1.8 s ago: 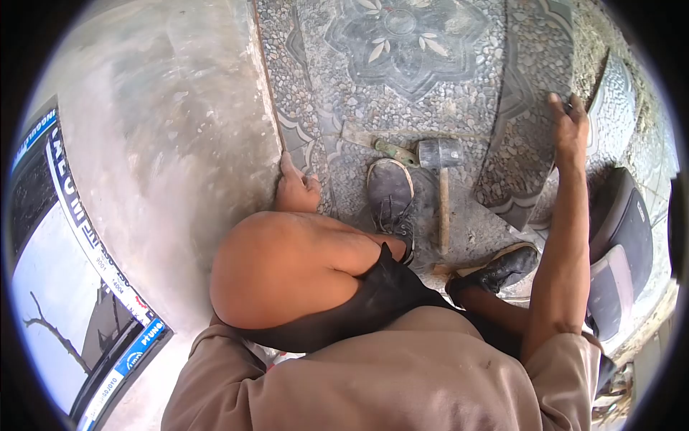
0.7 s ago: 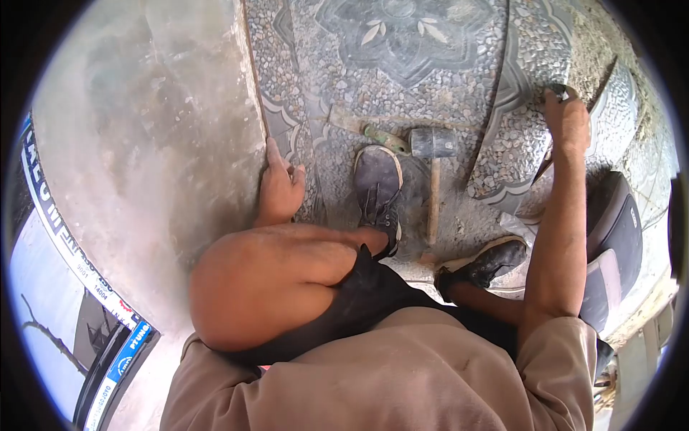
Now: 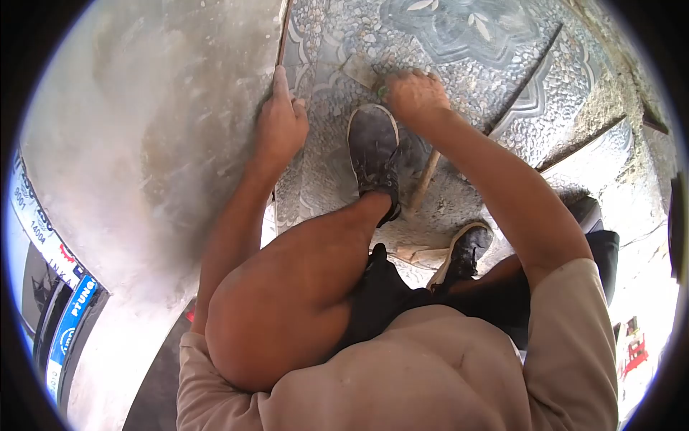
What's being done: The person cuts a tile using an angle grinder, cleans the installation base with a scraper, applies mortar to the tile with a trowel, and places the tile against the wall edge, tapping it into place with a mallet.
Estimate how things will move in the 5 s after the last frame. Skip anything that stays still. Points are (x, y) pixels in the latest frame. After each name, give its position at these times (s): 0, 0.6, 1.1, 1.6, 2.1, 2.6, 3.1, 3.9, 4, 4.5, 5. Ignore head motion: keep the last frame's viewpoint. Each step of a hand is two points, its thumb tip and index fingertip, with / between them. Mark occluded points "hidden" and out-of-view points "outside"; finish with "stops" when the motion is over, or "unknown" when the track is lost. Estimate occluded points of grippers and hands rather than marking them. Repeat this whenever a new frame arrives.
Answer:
green-handled scraper: (368, 75) (343, 76) (342, 77) (343, 74) (341, 75) (342, 74) (342, 75) (391, 63) stops
left hand: (299, 103)/(277, 72) (297, 105)/(279, 72) (294, 106)/(279, 70) (292, 109)/(280, 74) (290, 110)/(280, 72) (289, 110)/(280, 70) (293, 110)/(280, 72) (337, 128)/(328, 92) (340, 136)/(336, 106) (330, 159)/(330, 138) (326, 168)/(325, 149)
right hand: (395, 98)/(396, 82) (348, 89)/(350, 84) (346, 88)/(350, 89) (344, 92)/(349, 91) (346, 91)/(353, 91) (347, 85)/(351, 82) (349, 84)/(350, 84) (471, 48)/(466, 39) (559, 58)/(555, 55) (632, 98)/(631, 98) (584, 50)/(583, 50)

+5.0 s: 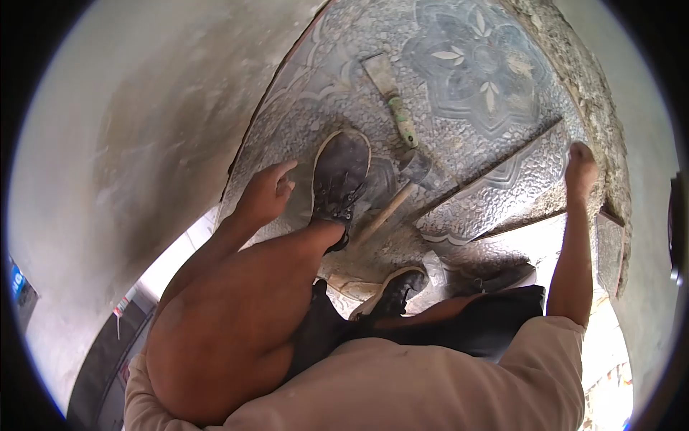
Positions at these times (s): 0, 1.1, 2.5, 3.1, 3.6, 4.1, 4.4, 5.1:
green-handled scraper: (394, 101) (394, 101) (348, 90) (342, 97) stops
left hand: (289, 185)/(294, 163) (286, 161)/(284, 122) (284, 141)/(273, 92) (282, 137)/(273, 89) (276, 138)/(273, 89) (274, 138)/(274, 89) (273, 139)/(273, 89) (308, 126)/(322, 90)
right hand: (572, 147)/(571, 145) (388, 110)/(400, 92) (361, 110)/(366, 95) (346, 120)/(353, 105) (345, 116)/(356, 104) stops

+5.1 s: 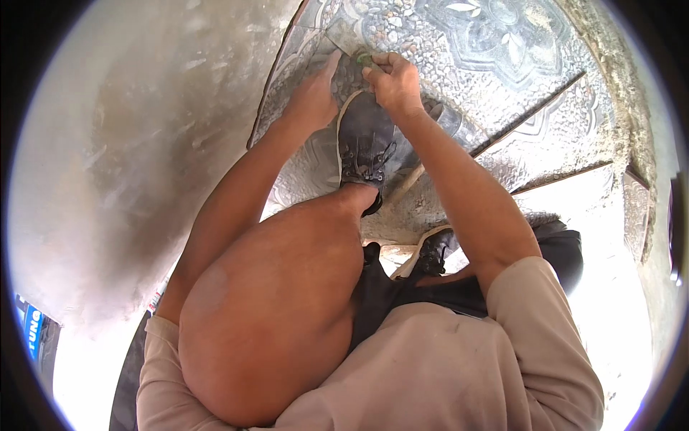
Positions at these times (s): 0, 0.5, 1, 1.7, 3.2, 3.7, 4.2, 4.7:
green-handled scraper: (358, 54) (361, 54) (361, 54) (362, 52) (362, 51) (363, 52) (368, 51) (378, 58)
left hand: (326, 89)/(335, 51) (330, 77)/(331, 44) (329, 71)/(326, 42) (331, 72)/(325, 42) (326, 73)/(321, 41) (328, 72)/(319, 40) (339, 75)/(318, 42) (336, 82)/(318, 48)

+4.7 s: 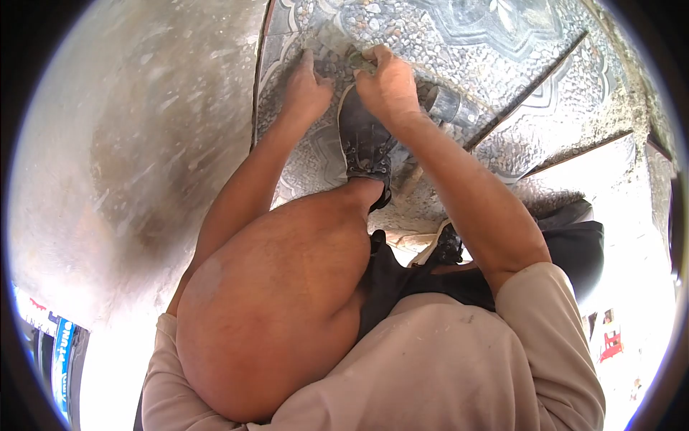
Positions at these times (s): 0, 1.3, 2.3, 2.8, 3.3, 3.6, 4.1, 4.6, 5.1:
long patterned tile strip with terracotta back: (544, 110) (544, 110) (566, 97) (548, 119) (592, 82) outside hidden hidden hidden
green-handled scraper: (351, 54) (406, 21) (456, 21) stops
left hand: (327, 80)/(304, 51) (322, 73)/(299, 32) (399, 45)/(393, 46) (435, 26)/(428, 26) (531, 59)/(506, 37) unknown
right hand: (361, 71)/(370, 56) (411, 45)/(422, 33) (527, 114)/(570, 129) (550, 130)/(571, 146) (601, 147)/(608, 144) (597, 37)/(597, 25) unknown

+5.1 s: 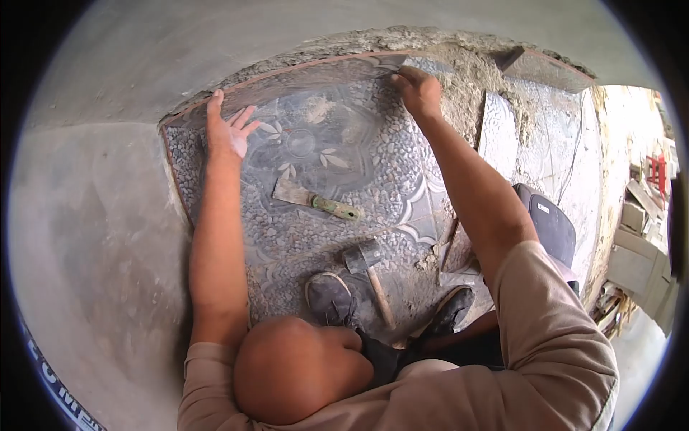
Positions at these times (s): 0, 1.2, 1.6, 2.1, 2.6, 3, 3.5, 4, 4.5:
long patterned tile strip with terracotta back: (296, 84) hidden (282, 78) (245, 92) (246, 94) (241, 93) (287, 71) (299, 67) (290, 65)
right hand: (398, 76)/(405, 68) (367, 87)/(382, 67) (375, 82)/(387, 68) (372, 62)/(389, 60) (376, 61)/(393, 58) (375, 62)/(391, 62) (369, 89)/(367, 78) (376, 86)/(378, 72) (383, 78)/(402, 65)

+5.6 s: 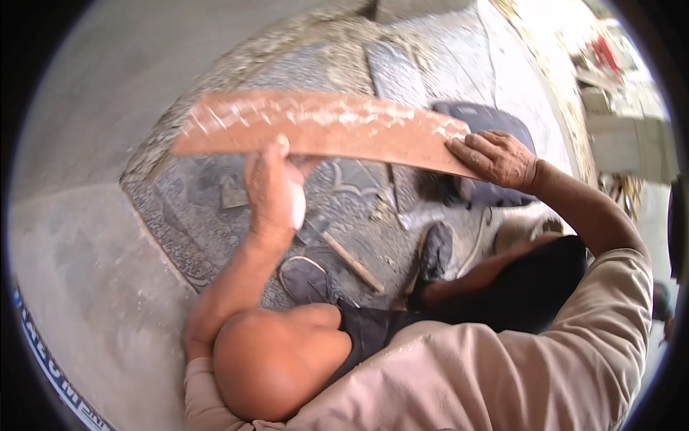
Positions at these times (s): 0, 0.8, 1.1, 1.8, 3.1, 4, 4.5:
long patterned tile strip with terracotta back: (323, 126) (514, 1) outside (631, 99) (594, 86) (567, 99) (555, 107)
wooden-handled mortar trowel: hidden (561, 277) (541, 279) (548, 261) (553, 253) (556, 269) (571, 244)
right hand: (473, 162)/(451, 136) (587, 247)/(587, 249) (547, 287)/(544, 292) (555, 275)/(551, 277) (558, 268)/(554, 270) (559, 271)/(557, 276) (570, 265)/(567, 266)

